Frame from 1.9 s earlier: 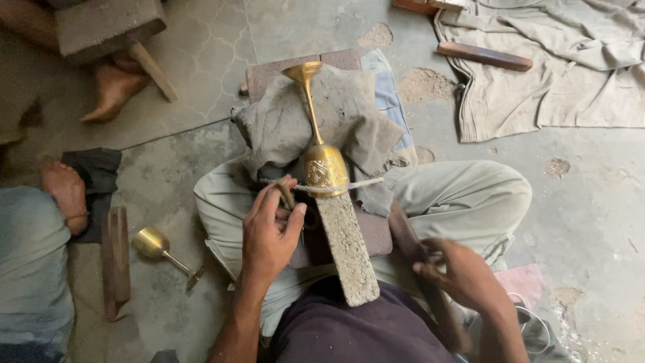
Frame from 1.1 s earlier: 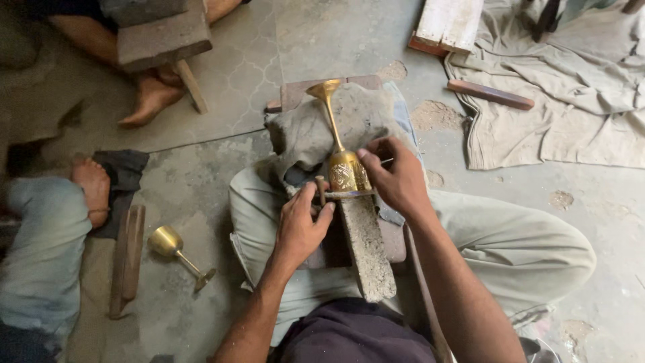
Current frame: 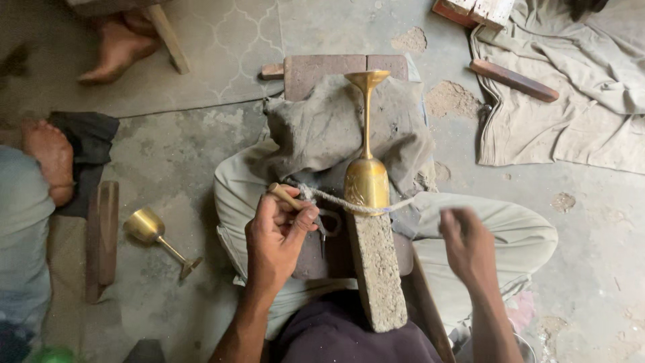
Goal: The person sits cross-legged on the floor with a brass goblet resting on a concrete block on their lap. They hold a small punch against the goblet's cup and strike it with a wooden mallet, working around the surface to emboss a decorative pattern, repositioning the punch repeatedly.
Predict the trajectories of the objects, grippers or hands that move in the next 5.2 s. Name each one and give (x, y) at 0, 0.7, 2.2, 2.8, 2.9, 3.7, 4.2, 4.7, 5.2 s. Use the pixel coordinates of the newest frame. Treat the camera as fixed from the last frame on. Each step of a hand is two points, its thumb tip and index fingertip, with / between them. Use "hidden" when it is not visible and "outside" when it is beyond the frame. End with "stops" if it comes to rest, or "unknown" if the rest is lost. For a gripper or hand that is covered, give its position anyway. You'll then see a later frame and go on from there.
engraved brass goblet: (367, 163) (367, 163) (367, 163) (367, 163) (367, 163) (367, 163) (377, 172) (374, 148) (374, 148)
wooden mallet stick: (430, 308) (510, 248) (490, 185) (488, 214) (482, 226) (492, 218) (404, 145) (535, 133) (514, 105)
small metal punch: (289, 199) (384, 163) (415, 157) (423, 177) (426, 179) (416, 168) (351, 202) (366, 173) (381, 175)
left hand: (312, 208)/(298, 195) (397, 176)/(388, 149) (414, 179)/(415, 149) (404, 191)/(430, 163) (408, 192)/(434, 164) (422, 191)/(421, 165) (358, 222)/(351, 197) (385, 187)/(375, 163) (393, 191)/(386, 169)
right hand: (443, 214)/(444, 212) (500, 252)/(509, 235) (534, 176)/(526, 145) (503, 208)/(507, 181) (511, 213)/(514, 186) (494, 240)/(514, 211) (383, 190)/(412, 169) (489, 180)/(514, 154) (521, 167)/(536, 115)

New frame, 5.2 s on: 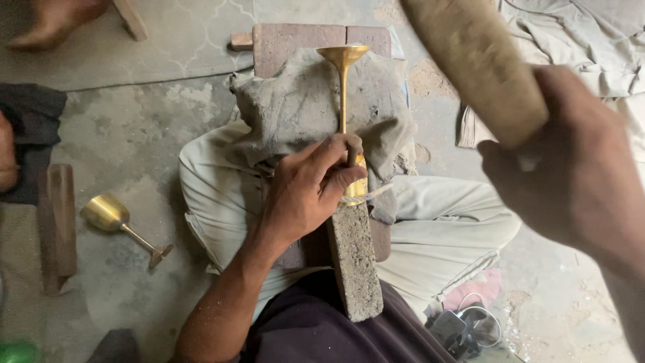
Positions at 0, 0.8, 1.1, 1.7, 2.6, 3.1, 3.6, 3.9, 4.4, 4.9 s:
wooden mallet stick: (494, 81) (430, 152) (421, 164) (442, 182) (437, 139) (460, 187) (479, 245) (478, 229) (520, 190) (534, 201)
small metal punch: (352, 154) hidden hidden hidden hidden (391, 165) (407, 204) (394, 165) (396, 176) (404, 169)
left hand: (364, 171)/(357, 148) (352, 186)/(337, 175) (341, 195)/(330, 196) (341, 191)/(335, 186) (330, 183)/(318, 179) (374, 180)/(387, 156) (387, 190)/(407, 196) (378, 173)/(398, 158) (371, 176)/(401, 168) (396, 190)/(408, 162)
right hand: (496, 148)/(515, 91) (495, 134)/(462, 87) (504, 169)/(471, 119) (519, 177)/(490, 131) (496, 121)/(480, 86) (492, 210)/(488, 179) (434, 239)/(459, 230) (445, 252)/(472, 232) (470, 211)/(502, 191) (484, 232)/(510, 210)

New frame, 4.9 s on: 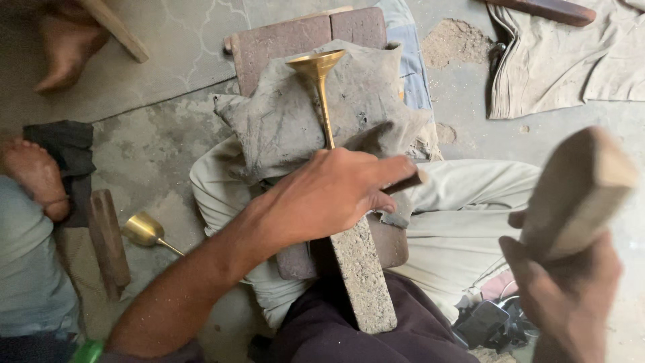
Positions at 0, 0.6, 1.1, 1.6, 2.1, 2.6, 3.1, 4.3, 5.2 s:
wooden mallet stick: (569, 202) (496, 231) (489, 209) (522, 142) (539, 149) (626, 127) (565, 132) (515, 193) (437, 185)
small metal punch: (403, 184) (416, 201) (393, 175) (353, 177) (390, 176) (395, 173) (381, 174) (376, 202) (338, 196)
left hand: (396, 208)/(408, 174) (396, 192)/(419, 189) (382, 186)/(387, 179) (371, 195)/(359, 176) (379, 197)/(390, 165) (387, 198)/(389, 167) (389, 194)/(382, 167) (378, 222)/(381, 191) (358, 213)/(347, 199)
right hand: (508, 241)/(540, 212) (459, 254)/(489, 233) (491, 246)/(511, 211) (509, 174)/(545, 132) (535, 196)/(551, 157) (542, 196)/(574, 153) (553, 178)/(582, 128) (586, 199)/(561, 174) (514, 211)/(490, 161)

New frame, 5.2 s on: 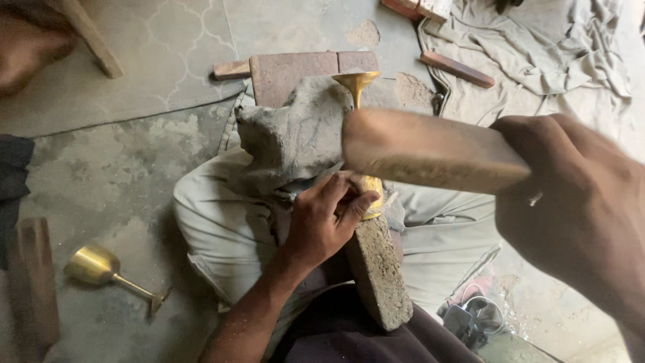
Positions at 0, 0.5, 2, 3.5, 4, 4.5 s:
wooden mallet stick: (459, 156) (437, 172) (489, 147) (508, 248) (540, 243) (485, 167)
small metal punch: (355, 186) (341, 202) (393, 168) (419, 186) (423, 210) (392, 180)
left hand: (375, 199)/(362, 188) (348, 217)/(337, 198) (397, 185)/(391, 156) (402, 202)/(432, 178) (404, 195)/(437, 196) (389, 187)/(399, 176)
right hand: (521, 167)/(501, 131) (418, 214)/(446, 196) (487, 181)/(510, 145) (461, 259)/(491, 245) (476, 245)/(504, 232) (511, 177)/(515, 153)

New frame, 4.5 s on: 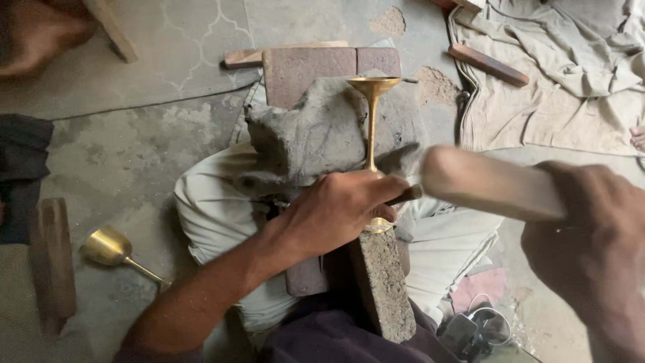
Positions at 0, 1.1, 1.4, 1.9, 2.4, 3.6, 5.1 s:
wooden mallet stick: (509, 188) (500, 113) (546, 195) (588, 232) (572, 230) (411, 147) (452, 133)
small metal punch: (405, 196) (372, 180) (370, 176) (430, 219) (409, 214) (346, 197) (360, 195)
left hand: (401, 202)/(413, 191) (385, 199)/(375, 179) (386, 192)/(380, 174) (398, 202)/(433, 207) (398, 218)/(419, 205) (362, 210)/(355, 201) (372, 217)/(364, 195)
right hand: (538, 201)/(545, 176) (544, 159)/(524, 145) (555, 214)/(558, 194) (532, 246)/(565, 229) (530, 219)/(539, 216) (483, 134)/(429, 122) (512, 140)/(471, 115)

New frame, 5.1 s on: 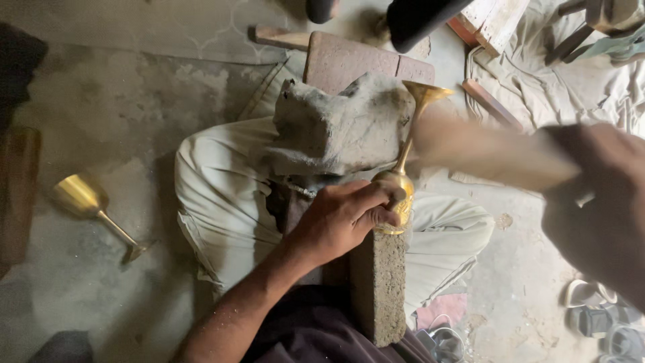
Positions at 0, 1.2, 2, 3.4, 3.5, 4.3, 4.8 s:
wooden mallet stick: (504, 156) (537, 169) (495, 157) (455, 182) (468, 154) (477, 174) (472, 169)
small metal punch: (393, 197) (444, 189) (436, 188) (416, 187) (414, 187) (407, 187) (402, 187)
left hand: (399, 220)/(398, 197) (441, 212)/(452, 182) (436, 207)/(441, 184) (431, 210)/(439, 183) (426, 202)/(421, 183) (408, 207)/(412, 191) (415, 203)/(414, 188)
right hand: (560, 174)/(531, 143) (509, 228)/(537, 200) (519, 209)/(524, 182) (497, 187)/(495, 169) (500, 193)/(504, 163) (506, 172)/(516, 158) (510, 176)/(512, 160)

